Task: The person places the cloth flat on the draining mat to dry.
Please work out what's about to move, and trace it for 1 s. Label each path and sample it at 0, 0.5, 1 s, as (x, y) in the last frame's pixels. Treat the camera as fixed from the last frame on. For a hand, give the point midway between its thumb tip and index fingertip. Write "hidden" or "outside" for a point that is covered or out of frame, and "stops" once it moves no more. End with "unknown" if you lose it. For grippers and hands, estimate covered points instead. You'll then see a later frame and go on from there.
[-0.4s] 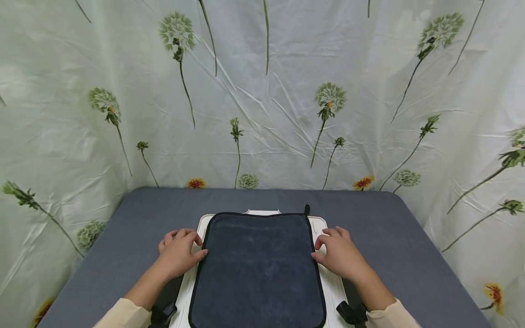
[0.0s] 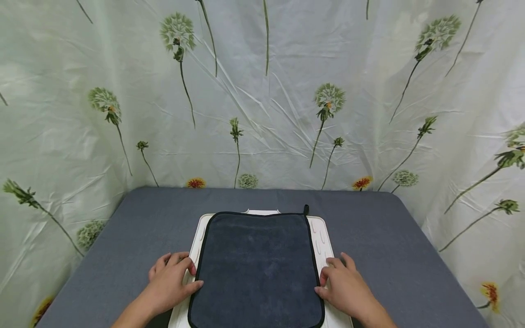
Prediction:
left hand: (195, 283) (191, 316) (189, 326)
right hand: (318, 293) (321, 318) (318, 326)

